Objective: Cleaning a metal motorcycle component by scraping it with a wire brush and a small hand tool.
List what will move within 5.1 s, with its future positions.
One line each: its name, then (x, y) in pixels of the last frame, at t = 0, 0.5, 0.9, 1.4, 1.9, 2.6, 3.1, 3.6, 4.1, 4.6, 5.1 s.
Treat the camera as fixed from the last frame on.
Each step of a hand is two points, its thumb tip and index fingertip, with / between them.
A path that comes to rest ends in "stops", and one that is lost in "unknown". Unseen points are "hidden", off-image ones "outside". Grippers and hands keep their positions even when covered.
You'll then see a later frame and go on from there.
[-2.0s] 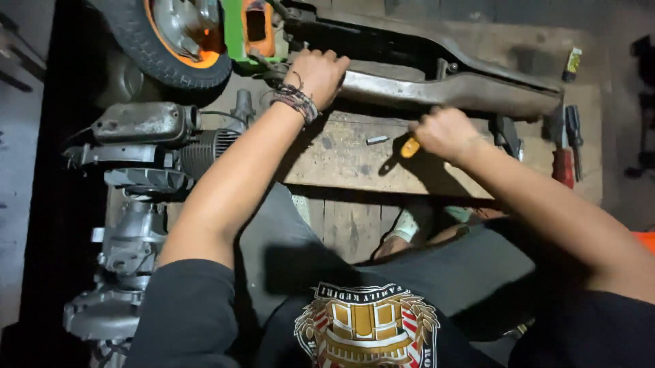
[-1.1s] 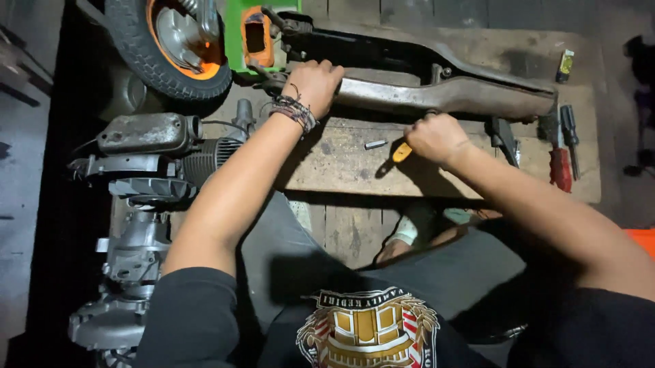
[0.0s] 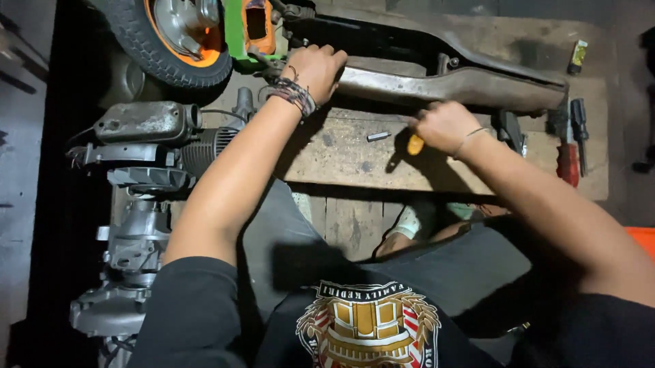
forked metal swingarm: (418, 84) (417, 87) (416, 85) (405, 78) (420, 86) (400, 91) (404, 92) (407, 88) (414, 77) (441, 62) (459, 62)
yellow-handled brush: (419, 134) (374, 136) (312, 130) (405, 70) (600, 64) (649, 86) (639, 93) outside (652, 87) outside outside
left hand: (334, 82)/(338, 63) (259, 34)/(255, 23) (261, 47)/(254, 33) (269, 40)/(256, 27) (398, 93)/(399, 50) (471, 97)/(501, 59) (490, 85)/(512, 58) (477, 104)/(517, 49) (477, 107)/(527, 36) (468, 105)/(525, 25) (440, 106)/(515, 22)
right hand: (421, 128)/(420, 127) (373, 124)/(359, 116) (312, 120)/(314, 122) (378, 83)/(379, 76) (576, 56)/(599, 66) (640, 72)/(648, 78) (635, 76)/(643, 82) outside (637, 67)/(626, 71) outside/(619, 56) outside/(614, 54)

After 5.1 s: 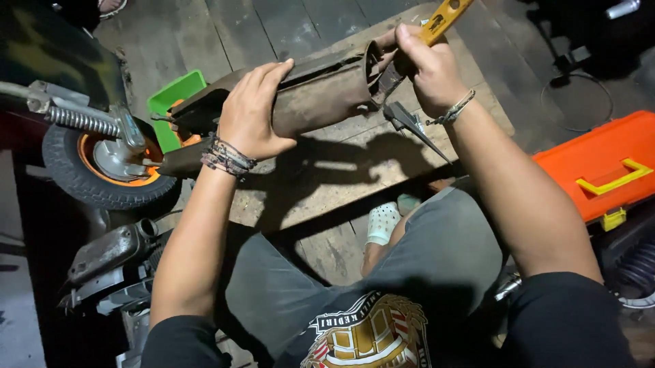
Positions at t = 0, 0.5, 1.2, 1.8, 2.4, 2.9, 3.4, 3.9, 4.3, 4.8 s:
forked metal swingarm: (276, 104) (284, 115) (297, 127) (304, 132) (305, 134) (295, 134) (302, 121) (303, 121) (300, 114) (282, 97)
yellow-handled brush: (422, 41) (441, 32) (448, 63) (443, 65) (349, 50) (300, 76) (313, 69) (313, 66) (347, 49) (346, 83)
left hand: (292, 138)/(290, 63) (327, 133)/(325, 65) (356, 121)/(365, 72) (366, 127)/(369, 78) (185, 130)/(158, 125) (173, 167)/(168, 169) (167, 146)/(174, 153) (169, 143)/(175, 148) (165, 132)/(169, 139) (157, 104)/(168, 133)
right hand: (399, 31)/(376, 46) (413, 36)/(410, 49) (426, 65)/(444, 58) (419, 72)/(445, 61) (345, 64)/(357, 73) (296, 101)/(308, 78) (306, 87)/(323, 75) (304, 88)/(320, 71) (329, 68)/(341, 51) (334, 114)/(347, 76)

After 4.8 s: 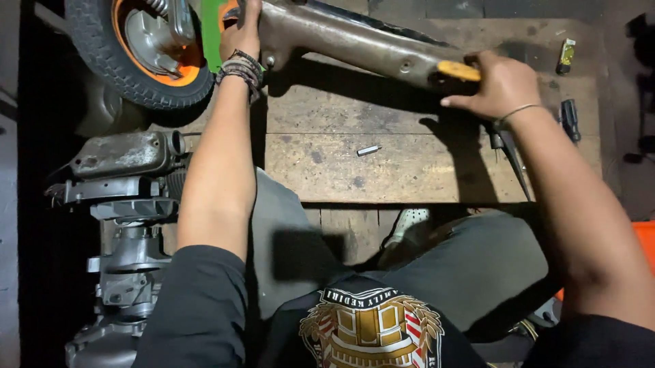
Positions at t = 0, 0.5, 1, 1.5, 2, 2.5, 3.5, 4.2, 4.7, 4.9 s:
forked metal swingarm: (399, 59) (410, 54) (414, 53) (406, 66) (402, 54) (401, 42) (401, 41) (407, 42) stops
yellow-handled brush: (473, 75) (442, 63) (469, 38) (456, 49) (458, 35) (456, 31) (426, 73) (393, 89) (421, 82) (407, 84)
left hand: outside/(244, 42) (251, 1)/(255, 34) (244, 16)/(247, 63) (242, 41)/(245, 89) (239, 34)/(229, 47) (242, 24)/(245, 51) (241, 33)/(235, 52) (241, 29)/(242, 53) (239, 28)/(236, 50) (242, 29)/(242, 53)
right hand: (443, 103)/(475, 66) (425, 89)/(453, 52) (445, 84)/(461, 28) (438, 91)/(456, 67) (435, 72)/(452, 22) (433, 56)/(448, 15) (411, 61)/(414, 82) (372, 79)/(373, 85) (404, 68)/(408, 73) (381, 74)/(386, 81)

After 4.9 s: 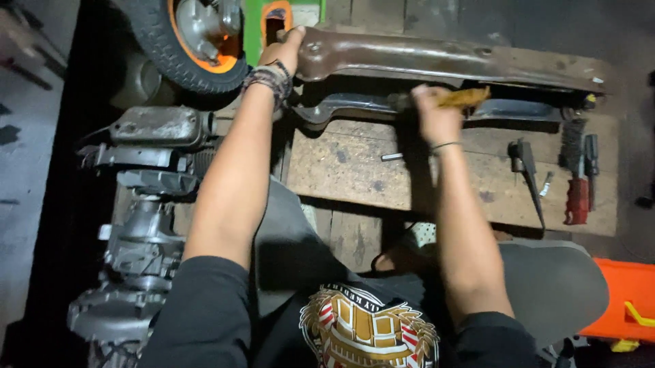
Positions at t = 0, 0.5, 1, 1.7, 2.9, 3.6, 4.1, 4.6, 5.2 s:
yellow-handled brush: (442, 100) (412, 113) (357, 108) (340, 99) (410, 120) (433, 119) (488, 147) (474, 144) (461, 134)
right hand: (419, 87)/(421, 95) (398, 102)/(403, 93) (346, 95)/(348, 98) (321, 90)/(324, 92) (399, 107)/(400, 101) (422, 105)/(420, 108) (495, 128)/(489, 134) (485, 123)/(478, 128) (469, 119)/(460, 117)

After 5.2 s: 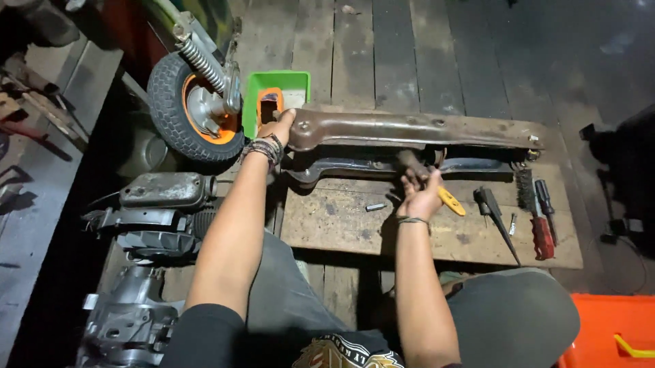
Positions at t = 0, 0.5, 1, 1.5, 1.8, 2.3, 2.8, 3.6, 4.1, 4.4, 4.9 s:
forked metal swingarm: (412, 130) (415, 129) (414, 134) (415, 133) (413, 130) (415, 132) (416, 134) (402, 146) (395, 141) (399, 140) (407, 144)
yellow-handled brush: (432, 184) (418, 175) (383, 169) (342, 177) (337, 166) (410, 175) (401, 179) (295, 74) (297, 84) (288, 100) (419, 133)
left hand: (296, 110)/(279, 129) (297, 110)/(282, 130) (294, 111)/(278, 129) (297, 115)/(274, 126) (294, 111)/(273, 126) (294, 112)/(273, 125) (294, 111)/(274, 121) (297, 137)/(270, 132) (296, 134)/(268, 130) (293, 140)/(270, 128) (306, 125)/(276, 100)
right hand: (436, 171)/(429, 170) (424, 169)/(417, 170) (386, 163)/(383, 163) (339, 165)/(337, 168) (325, 153)/(325, 155) (419, 161)/(414, 163) (408, 175)/(403, 174) (296, 78)/(299, 75) (303, 87)/(301, 83) (289, 101)/(298, 98) (415, 138)/(418, 120)

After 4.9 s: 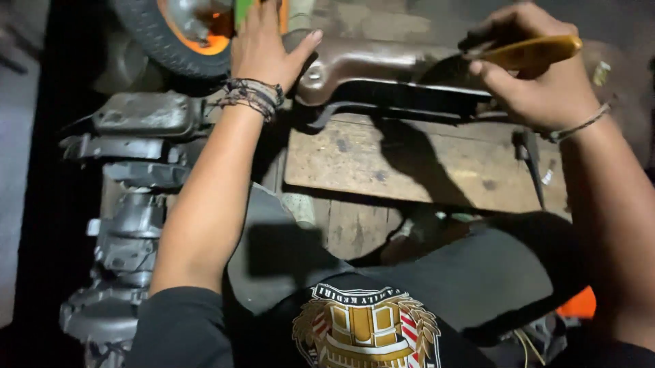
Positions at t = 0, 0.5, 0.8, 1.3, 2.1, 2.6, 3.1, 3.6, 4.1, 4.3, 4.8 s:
yellow-handled brush: (496, 59) (560, 154) (515, 126) stops
small dark-handled pick tool: (516, 145) (516, 145) (518, 143) (521, 141) (487, 83) outside outside outside outside outside (258, 0)
left hand: (317, 34)/outside (479, 154)/(497, 126) (464, 150)/(476, 130) (459, 153)/(466, 136) (443, 103)/(433, 64) outside (257, 1)/outside (268, 15)/outside (258, 5)/outside (257, 5)/outside (267, 13)/outside
right hand: (470, 62)/(480, 36) (535, 143)/(540, 142) (509, 144)/(509, 137) (508, 158)/(529, 157) (485, 106)/(490, 106) (317, 52)/outside (358, 80)/(359, 36) stops

